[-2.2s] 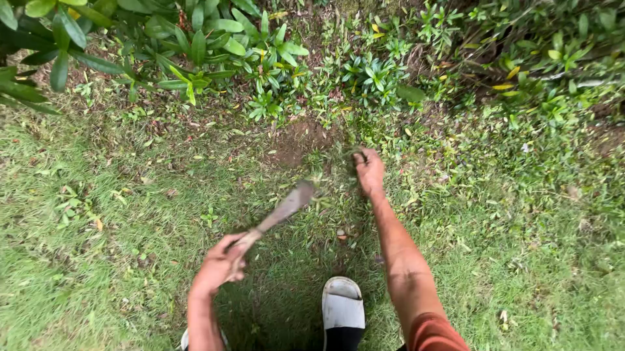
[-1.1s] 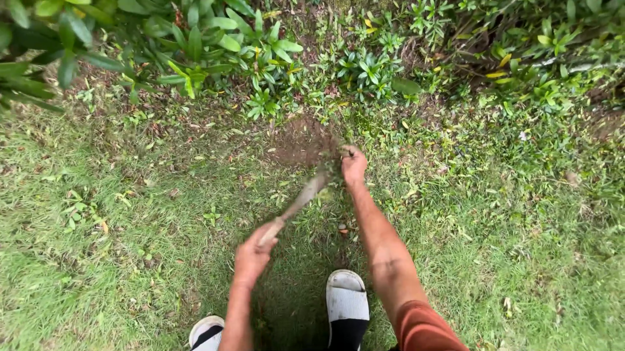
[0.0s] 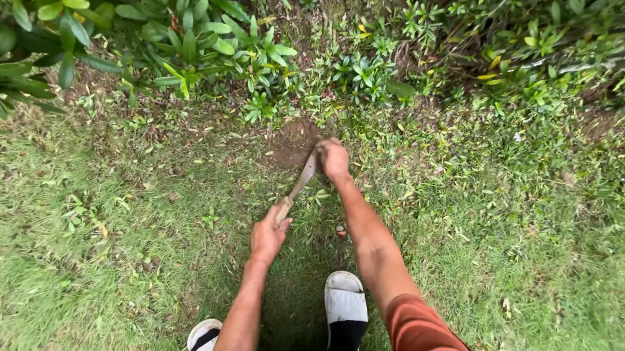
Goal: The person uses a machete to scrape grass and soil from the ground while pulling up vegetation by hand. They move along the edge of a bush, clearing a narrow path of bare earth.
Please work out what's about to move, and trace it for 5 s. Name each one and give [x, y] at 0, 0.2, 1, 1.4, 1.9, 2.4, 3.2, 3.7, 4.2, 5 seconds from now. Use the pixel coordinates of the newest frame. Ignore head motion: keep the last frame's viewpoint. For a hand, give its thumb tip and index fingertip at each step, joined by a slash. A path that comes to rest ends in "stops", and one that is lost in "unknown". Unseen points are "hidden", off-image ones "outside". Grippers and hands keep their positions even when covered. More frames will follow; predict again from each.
machete with pale wooden handle: [299, 185] [291, 201] [280, 206] [349, 194] [310, 196] [302, 189] [289, 184] [313, 187] [318, 177] [338, 177]
left hand: [288, 223]/[290, 206] [274, 232]/[274, 216] [260, 232]/[263, 217] [341, 221]/[342, 194] [297, 218]/[298, 207] [294, 214]/[293, 204] [270, 217]/[268, 200] [298, 216]/[301, 201] [309, 201]/[309, 192] [316, 199]/[326, 179]
right hand: [326, 153]/[316, 146] [361, 159]/[358, 156] [402, 160]/[401, 156] [356, 148]/[365, 133] [357, 156]/[353, 147] [325, 154]/[331, 135] [341, 157]/[340, 150] [342, 177]/[338, 172] [370, 173]/[366, 169] [376, 176]/[370, 175]

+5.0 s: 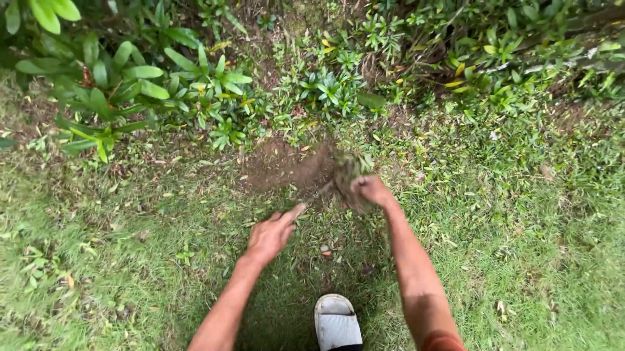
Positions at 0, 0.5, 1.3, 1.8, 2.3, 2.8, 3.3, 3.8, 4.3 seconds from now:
machete with pale wooden handle: [312, 198] [294, 173] [293, 192] [282, 159] [274, 171] [269, 179] [260, 170] [250, 157] [244, 142]
left hand: [291, 222]/[300, 201] [288, 199]/[284, 188] [287, 222]/[280, 213] [272, 198]/[267, 180] [265, 203]/[257, 189] [261, 218]/[259, 221] [253, 201]/[249, 204] [248, 200]/[241, 205] [251, 186]/[245, 188]
right hand: [355, 188]/[349, 187] [324, 165]/[321, 162] [296, 134]/[292, 111] [324, 194]/[321, 180] [319, 167]/[320, 161] [300, 138]/[299, 135] [300, 148]/[300, 147] stops

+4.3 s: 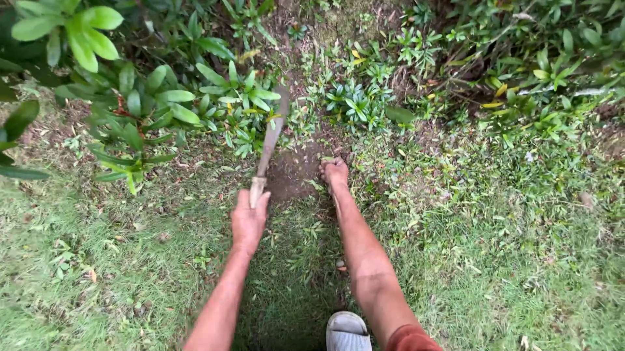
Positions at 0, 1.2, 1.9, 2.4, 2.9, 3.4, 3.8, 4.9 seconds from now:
machete with pale wooden handle: [267, 153] [304, 217] [272, 236] [247, 244] [261, 244] [236, 259] [238, 238] [245, 206]
left hand: [271, 198]/[265, 200] [282, 251]/[279, 235] [238, 259]/[238, 266] [225, 276]/[228, 267] [244, 273]/[247, 271] [219, 295]/[219, 287] [226, 263]/[230, 266] [238, 232]/[240, 238]
right hand: [322, 161]/[325, 160] [341, 195]/[343, 180] [321, 197]/[324, 179] [305, 219]/[317, 194] [340, 208]/[338, 204] [322, 206]/[320, 200] [291, 207]/[286, 202] [306, 199]/[301, 195]

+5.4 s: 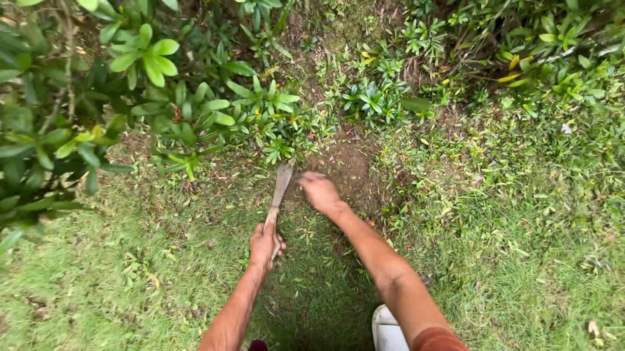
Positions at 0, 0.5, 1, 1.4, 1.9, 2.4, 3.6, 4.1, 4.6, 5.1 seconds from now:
machete with pale wooden handle: [276, 200] [270, 195] [273, 192] [264, 231] [284, 200] [259, 228] [194, 244] [243, 249] [252, 254] [243, 250]
left hand: [270, 224]/[273, 229] [268, 216]/[264, 221] [271, 221]/[263, 222] [250, 261]/[249, 263] [278, 222]/[281, 224] [258, 263]/[253, 261] [212, 267]/[212, 272] [250, 282]/[245, 283] [239, 278]/[245, 282] [240, 284]/[237, 282]
right hand: [310, 189]/[300, 181] [284, 167]/[283, 156] [299, 157]/[301, 147] [318, 198]/[310, 186] [293, 164]/[292, 151] [299, 211]/[294, 201] [304, 214]/[295, 209] [297, 213]/[288, 210] [277, 203]/[273, 194] [284, 203]/[280, 195]

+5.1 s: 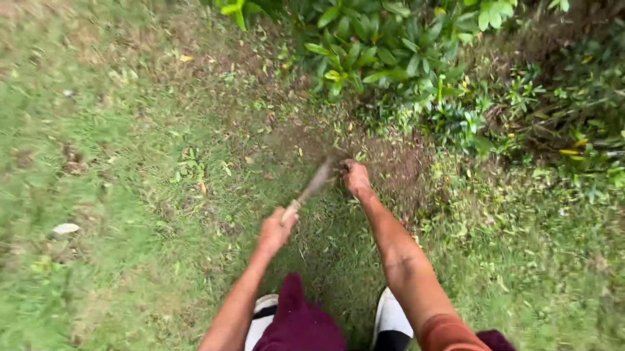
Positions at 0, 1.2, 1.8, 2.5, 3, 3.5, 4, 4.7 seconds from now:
machete with pale wooden handle: [308, 191] [316, 179] [309, 160] [321, 158] [347, 181] [311, 167] [285, 151] [292, 181]
left hand: [295, 219]/[289, 217] [301, 200]/[298, 201] [301, 187]/[295, 185] [312, 186]/[305, 181] [331, 199]/[326, 199] [299, 191]/[294, 190] [283, 176]/[279, 178] [285, 204]/[276, 203]
right hand: [344, 171]/[342, 163] [356, 169]/[357, 159] [347, 171]/[348, 160] [366, 171]/[365, 166] [360, 172]/[362, 163] [360, 173]/[363, 166] [348, 190]/[341, 165] [340, 190]/[336, 174]

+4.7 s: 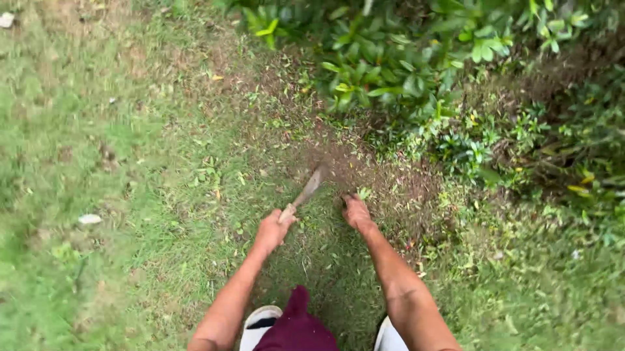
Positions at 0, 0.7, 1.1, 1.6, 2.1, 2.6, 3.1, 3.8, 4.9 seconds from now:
machete with pale wooden handle: [302, 196] [238, 148] [240, 134] [267, 141] [277, 171] [283, 179] [272, 185] [276, 195] [257, 174]
left hand: [293, 217]/[284, 216] [250, 174]/[251, 182] [253, 159]/[250, 165] [269, 163]/[270, 168] [269, 185]/[263, 192] [276, 197]/[271, 200] [264, 212]/[262, 221] [266, 206]/[268, 213] [265, 202]/[264, 206]
right hand: [347, 210]/[344, 195] [320, 200]/[314, 188] [329, 197]/[328, 184] [328, 201]/[329, 187] [326, 199]/[329, 189] [327, 200]/[329, 190] [327, 198]/[331, 189] [324, 204]/[328, 195] [329, 202]/[333, 197]

